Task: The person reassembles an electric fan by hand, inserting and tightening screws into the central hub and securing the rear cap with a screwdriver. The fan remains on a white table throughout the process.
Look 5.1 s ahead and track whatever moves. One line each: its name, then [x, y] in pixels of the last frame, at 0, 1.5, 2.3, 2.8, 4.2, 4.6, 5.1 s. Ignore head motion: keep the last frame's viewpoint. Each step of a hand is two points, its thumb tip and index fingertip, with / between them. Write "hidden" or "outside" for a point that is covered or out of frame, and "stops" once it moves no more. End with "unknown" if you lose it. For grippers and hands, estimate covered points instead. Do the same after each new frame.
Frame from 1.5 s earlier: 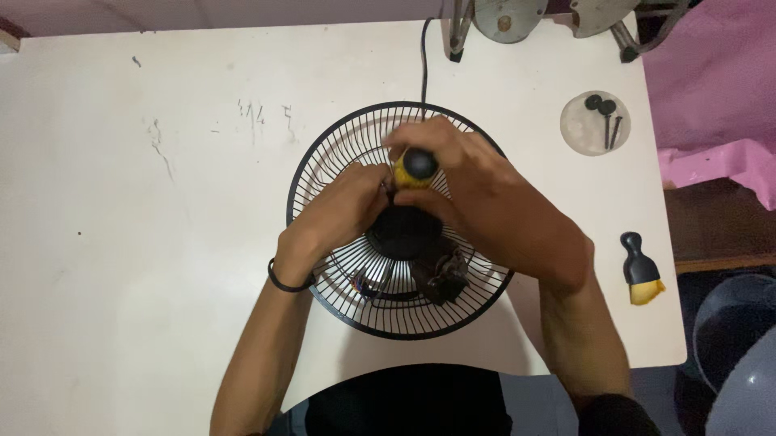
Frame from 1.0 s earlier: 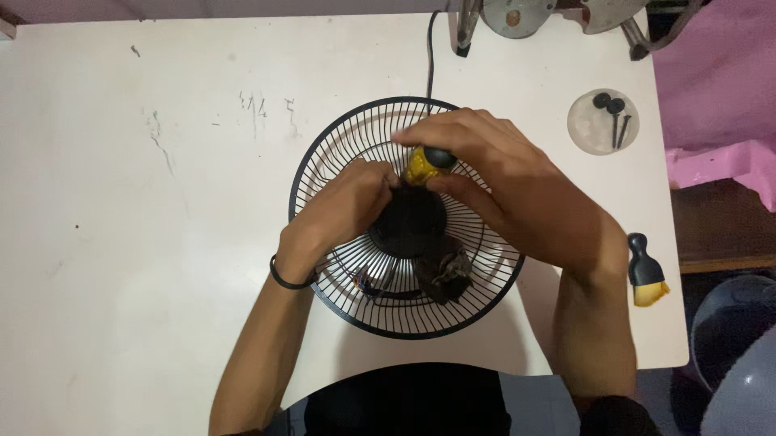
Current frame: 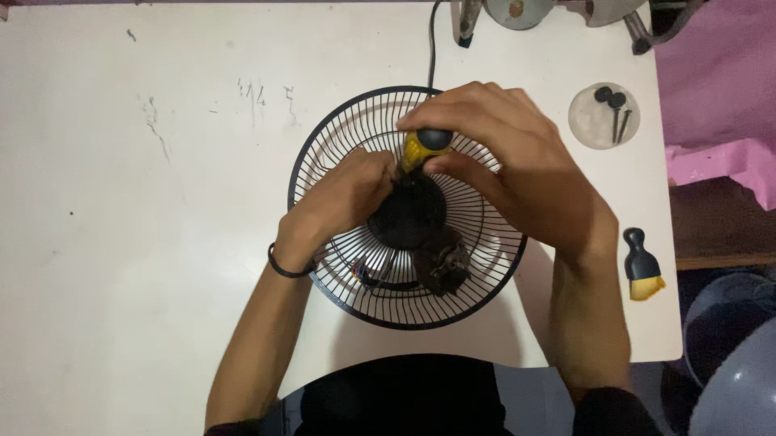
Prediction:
yellow and black screwdriver: [420, 150] [412, 163] [404, 158] [412, 165] [449, 136] stops
left hand: [389, 186]/[386, 185] [385, 180]/[388, 187] [386, 183]/[385, 181] [387, 184]/[385, 186] [390, 183]/[403, 176] [394, 187]/[401, 177] [399, 188]/[398, 181]
right hand: [425, 174]/[407, 123] [424, 193]/[399, 141] [408, 185]/[389, 132] [418, 198]/[410, 140] [429, 161]/[462, 106] [428, 164]/[459, 106] [428, 168]/[460, 108]

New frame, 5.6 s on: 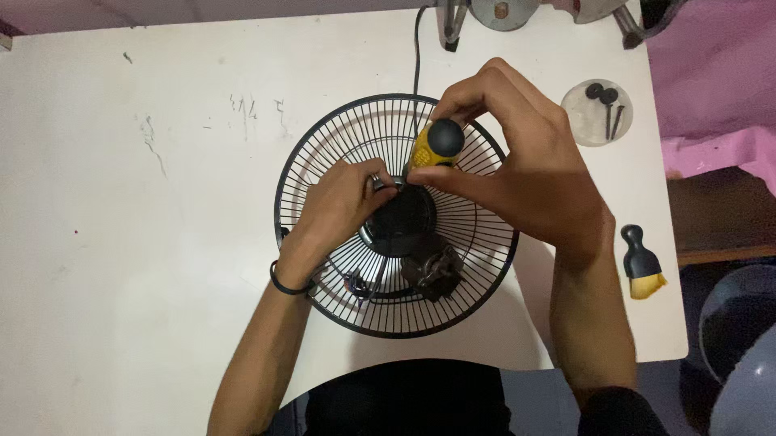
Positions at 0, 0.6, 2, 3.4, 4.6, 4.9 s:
yellow and black screwdriver: [429, 149] [435, 143] [440, 144] [440, 146] [583, 242] [555, 262]
left hand: [394, 194]/[386, 192] [390, 194]/[381, 194] [389, 195]/[385, 194] [396, 192]/[387, 191] [400, 203]/[398, 186] [438, 273]/[443, 245]
right hand: [412, 179]/[437, 115] [416, 173]/[441, 112] [412, 176]/[434, 111] [410, 129]/[451, 103] [583, 169]/[597, 163] [545, 186]/[552, 187]

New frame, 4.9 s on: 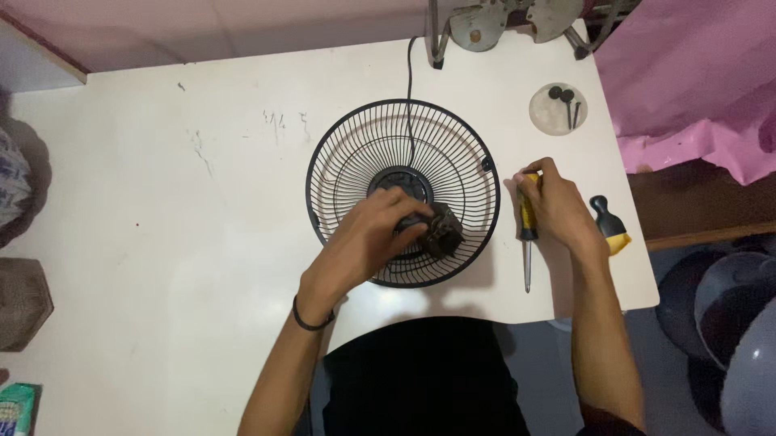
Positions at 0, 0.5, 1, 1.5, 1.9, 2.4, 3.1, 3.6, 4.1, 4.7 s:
yellow and black screwdriver: [529, 228] [517, 231] [508, 229] stops
dark metal fan motor: [440, 231] [440, 231] [440, 231] [431, 237] [432, 241] [465, 209] [463, 184] [456, 185] [444, 181] [434, 182]
small switch with wires: [368, 250] [368, 250] [368, 250] [378, 245] [388, 240] [400, 234] [417, 197] stops
left hand: [426, 232]/[429, 209] [387, 234]/[388, 223] [374, 241]/[378, 230] [381, 258]/[380, 250] [397, 259]/[394, 259] [393, 225]/[399, 236] [404, 196]/[404, 190] [412, 193]/[405, 182] [410, 193]/[413, 186] [374, 212]/[409, 198]
right hand: [520, 169]/[529, 172] [512, 185]/[524, 177] [514, 208]/[531, 187] [417, 278]/[452, 220] [424, 272]/[447, 223] [457, 246]/[484, 188] [465, 224]/[474, 168] [458, 220]/[463, 168] [457, 216]/[449, 163] [454, 206]/[428, 163]

